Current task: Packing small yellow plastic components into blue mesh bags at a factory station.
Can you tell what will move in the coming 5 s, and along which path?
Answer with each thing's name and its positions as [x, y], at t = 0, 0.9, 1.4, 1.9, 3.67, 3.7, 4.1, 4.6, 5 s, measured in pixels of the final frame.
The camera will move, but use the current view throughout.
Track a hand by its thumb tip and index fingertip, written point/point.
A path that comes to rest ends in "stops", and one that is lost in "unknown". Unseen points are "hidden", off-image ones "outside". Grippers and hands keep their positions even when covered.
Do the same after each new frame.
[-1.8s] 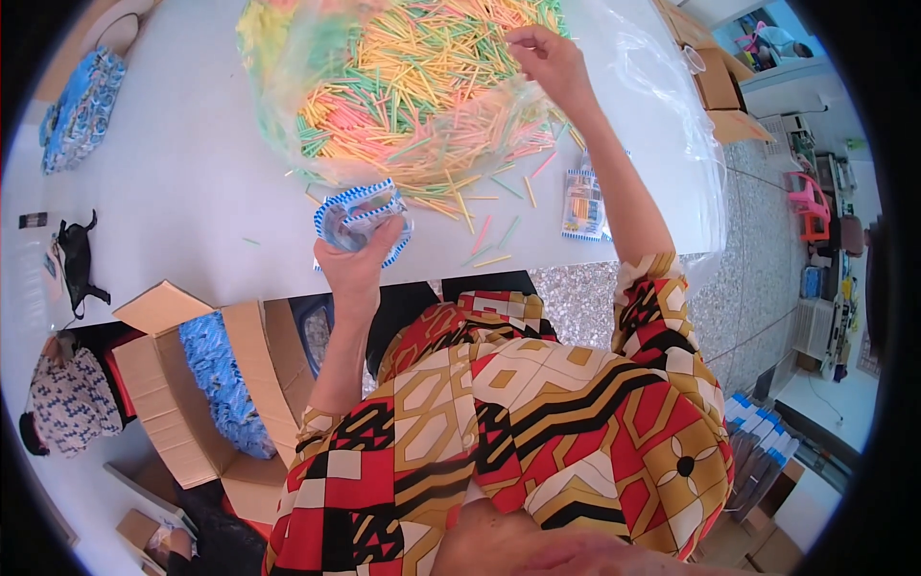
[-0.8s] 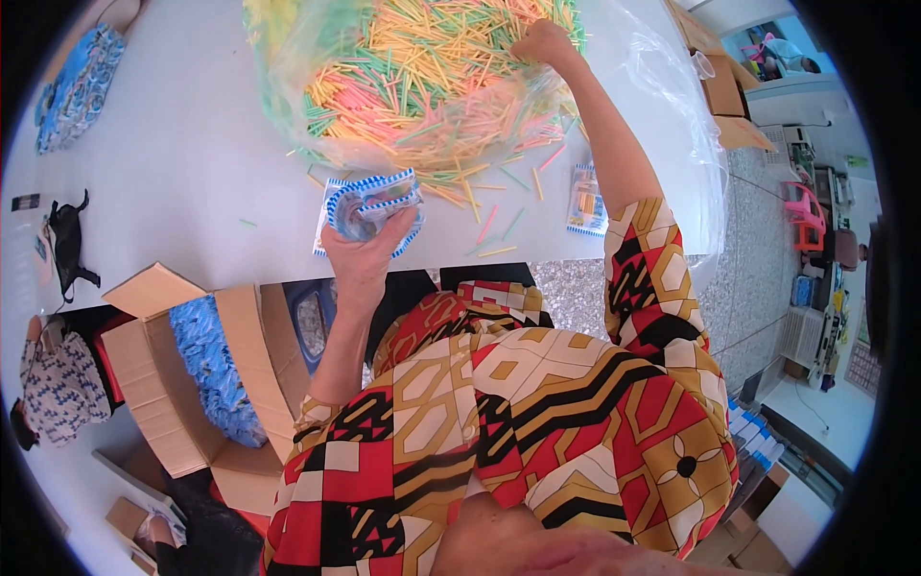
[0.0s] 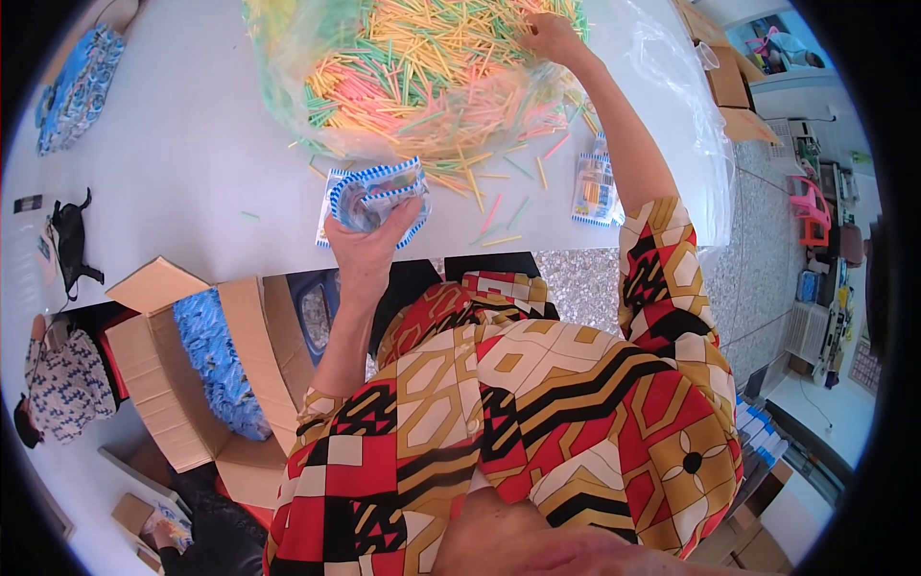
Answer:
stack of blue-striped plastic pouches: [377, 197] [377, 195] [374, 192] [373, 197] [378, 203] [379, 202] [388, 201] [400, 203] [410, 207]
handful of pastel sticks: hidden [527, 22] [544, 23] [518, 26] [519, 157] [517, 157] [515, 133] [499, 135] [511, 128]
left hand: [413, 202]/[392, 179] [411, 202]/[389, 174] [407, 199]/[385, 170] [403, 201]/[382, 173] [413, 207]/[391, 179] [414, 208]/[392, 179] [423, 209]/[399, 178] [433, 212]/[415, 186] [440, 216]/[426, 191]
right hand: [519, 39]/[528, 35] [526, 31]/[528, 28] [542, 16]/[537, 20] [523, 4]/[521, 7] [521, 123]/[512, 147] [519, 121]/[510, 145] [507, 110]/[503, 130] [472, 130]/[476, 133] [499, 114]/[488, 113]

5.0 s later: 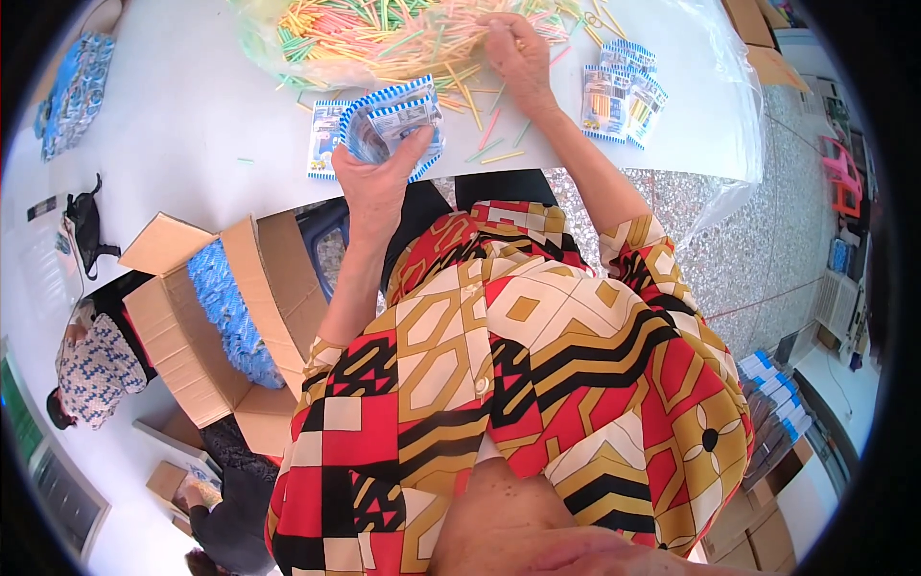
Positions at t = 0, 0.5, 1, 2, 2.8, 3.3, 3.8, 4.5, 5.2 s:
stack of blue-striped plastic pouches: [390, 124] [409, 124] [420, 118] [421, 114] [403, 116] [407, 117] [350, 119] [368, 122] [401, 111]
blue-striped plastic pouch: hidden [431, 112] [443, 109] [446, 101] [423, 111] [429, 109] [371, 120] [383, 122] [420, 109]
handful of pastel sticks: [504, 43] [527, 62] [458, 96] [440, 90] [439, 99] [443, 100] [385, 88] [405, 90] [435, 89]
small bunch of pink and yellow sticks: hidden hidden hidden hidden hidden hidden hidden [486, 78] [449, 51]
left hand: [422, 130]/[407, 107] [443, 133]/[428, 110] [452, 131]/[437, 111] [451, 129]/[434, 110] [442, 130]/[428, 110] [444, 132]/[430, 110] [393, 121]/[376, 100] [407, 124]/[390, 103] [433, 128]/[420, 104]
right hand: [487, 31]/[476, 31] [531, 13]/[512, 29] outside [414, 14]/[353, 26] [398, 64]/[375, 44] [401, 62]/[376, 40] [449, 109]/[454, 93] [473, 87]/[476, 83] [449, 80]/[441, 75]

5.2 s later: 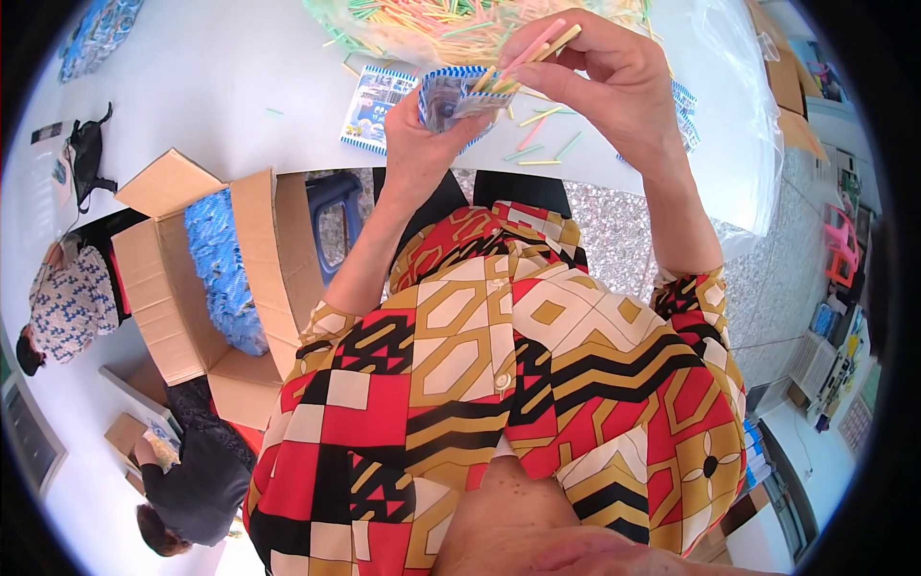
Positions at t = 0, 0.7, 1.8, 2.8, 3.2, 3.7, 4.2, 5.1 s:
stack of blue-striped plastic pouches: [450, 96] [441, 96] [436, 91] [460, 102] [476, 96] [481, 105] [461, 111] [431, 101]
blue-striped plastic pouch: [484, 98] [476, 99] [620, 135] [640, 134] [657, 104] [660, 112] stops
small bunch of pink and yellow sticks: [538, 50] [508, 67] hidden hidden hidden hidden hidden hidden
left hand: [479, 120]/[471, 94] [484, 117]/[475, 92] [478, 108]/[473, 94] [492, 119]/[487, 104] [506, 112]/[506, 104] [507, 120]/[506, 104] [484, 121]/[484, 102] [474, 123]/[458, 86]
right hand: [531, 78]/[524, 71] [519, 76]/[502, 44] [623, 136]/[622, 127] [617, 141]/[648, 115] [640, 109]/[672, 89] [507, 109]/[509, 92] [500, 106]/[500, 84] [505, 94]/[504, 65]

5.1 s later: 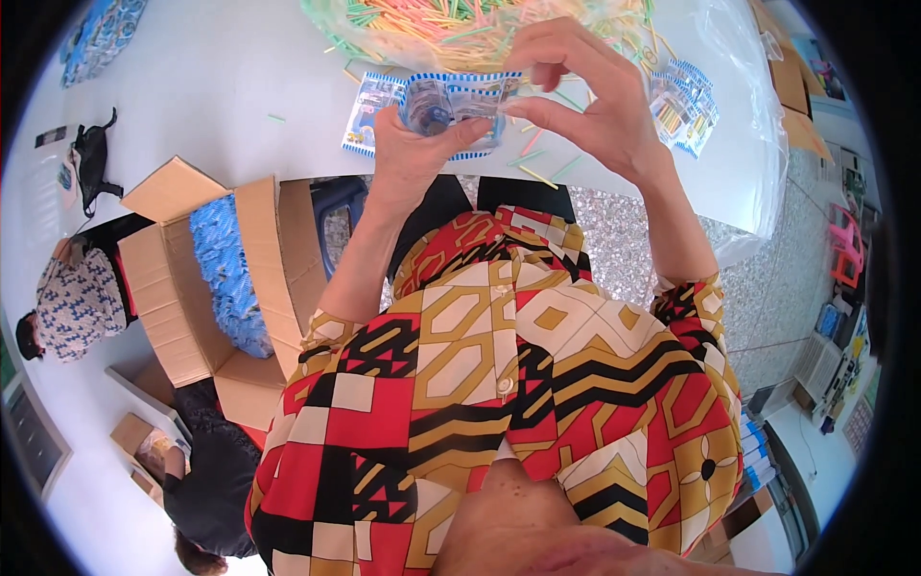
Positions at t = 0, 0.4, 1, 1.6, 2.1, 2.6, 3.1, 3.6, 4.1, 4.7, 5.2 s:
stack of blue-striped plastic pouches: [439, 107] [428, 94] [379, 94] [380, 103] [391, 103] [401, 105] [399, 111] [411, 110] [453, 117] [473, 123] [480, 104]
blue-striped plastic pouch: [482, 98] [462, 93] [414, 87] [414, 93] [424, 97] [433, 102] [430, 105] [448, 106] [487, 119] [516, 124] [526, 106]
small bunch of pink, green and yellow sticks: hidden hidden hidden hidden hidden hidden [529, 100] [603, 84] [596, 98] [576, 90] [540, 87]
left hand: [483, 129]/[466, 91] [470, 110]/[462, 91] [425, 101]/[405, 74] [425, 111]/[401, 81] [434, 112]/[411, 83] [443, 118]/[423, 84] [439, 120]/[417, 89] [454, 124]/[436, 91] [489, 134]/[479, 105] [512, 144]/[508, 126] [518, 126]/[513, 107]
right hand: [515, 102]/[514, 72] [496, 108]/[485, 84] [544, 178]/[538, 155] [545, 149]/[545, 142] [561, 97]/[563, 76] [549, 112]/[537, 96] [555, 123]/[543, 104] [584, 92]/[582, 86] [583, 101]/[581, 94] [552, 114]/[543, 96] [572, 97]/[560, 82]

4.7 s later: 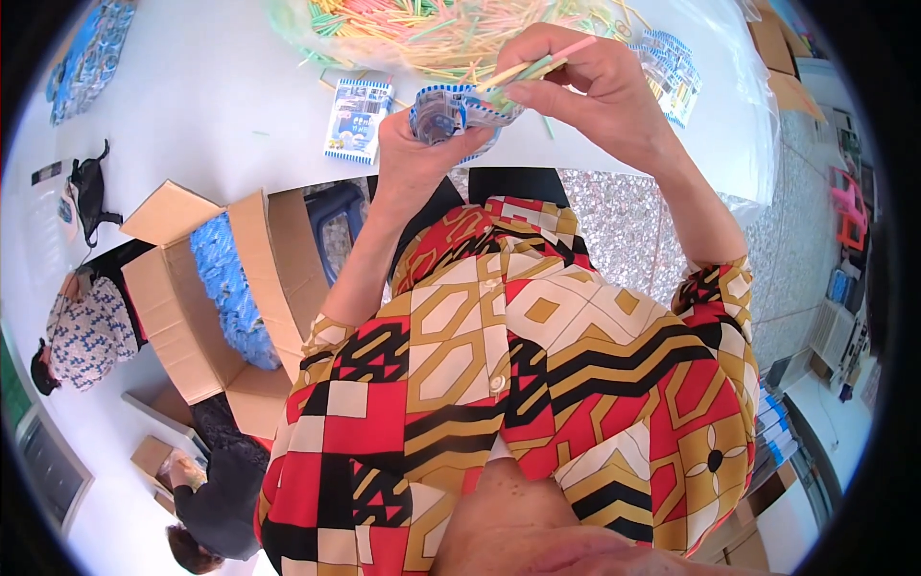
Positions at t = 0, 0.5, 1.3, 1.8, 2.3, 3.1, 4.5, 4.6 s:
stack of blue-striped plastic pouches: [443, 115] [448, 96] [437, 92] [440, 92] [390, 93] [377, 106] [426, 97] [425, 94]
blue-striped plastic pouch: [486, 111] [494, 91] [482, 85] [480, 88] [426, 84] [415, 98] [476, 79] [475, 77]
small bunch of pink, green and yellow sticks: [535, 66] [494, 67] [504, 49] hidden hidden [429, 61] hidden hidden
few green and yellow sticks: hidden hidden hidden hidden [544, 118] [499, 122] [479, 26] [477, 22]
left hand: [484, 130]/[479, 114] [488, 112]/[482, 94] [479, 105]/[471, 89] [478, 106]/[470, 92] [432, 95]/[417, 74] [422, 108]/[406, 86] [460, 106]/[451, 88] [460, 104]/[452, 87]
right hand: [515, 93]/[503, 77] [527, 72]/[513, 59] [522, 17]/[514, 7] [488, 56]/[479, 30] [568, 87]/[575, 73] [526, 114]/[495, 101] [493, 61]/[491, 42] [483, 47]/[484, 33]

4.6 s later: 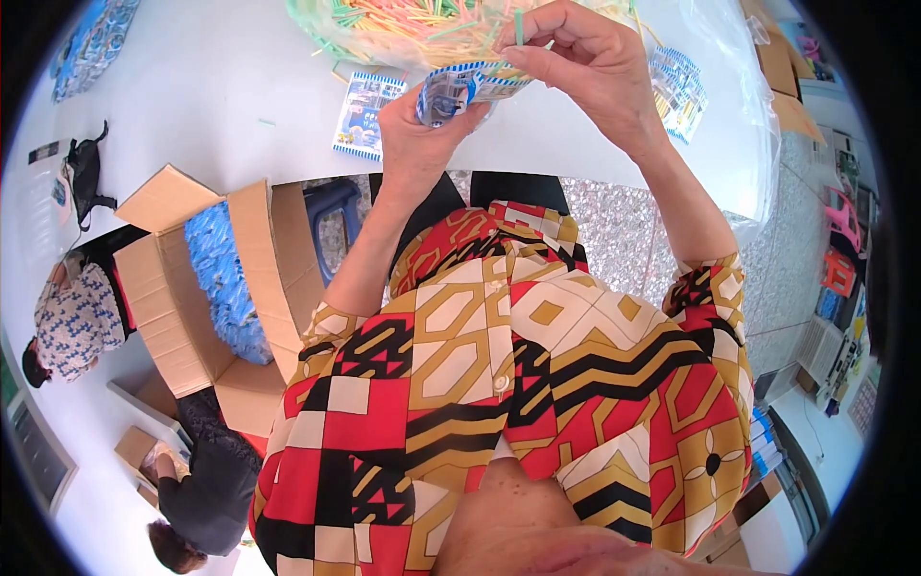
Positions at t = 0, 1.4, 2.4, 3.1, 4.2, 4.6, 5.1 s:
stack of blue-striped plastic pouches: [448, 95] hidden [418, 98] [408, 87] [460, 97] [451, 99] [462, 115]
blue-striped plastic pouch: [498, 84] hidden [453, 92] [575, 74] [638, 96] [659, 105] [659, 105]
right hand: [522, 56]/[523, 43] [485, 173]/[471, 157] [523, 40]/[510, 32] [596, 79]/[593, 66] [620, 88]/[623, 65] [484, 111]/[485, 84] [498, 114]/[495, 87]

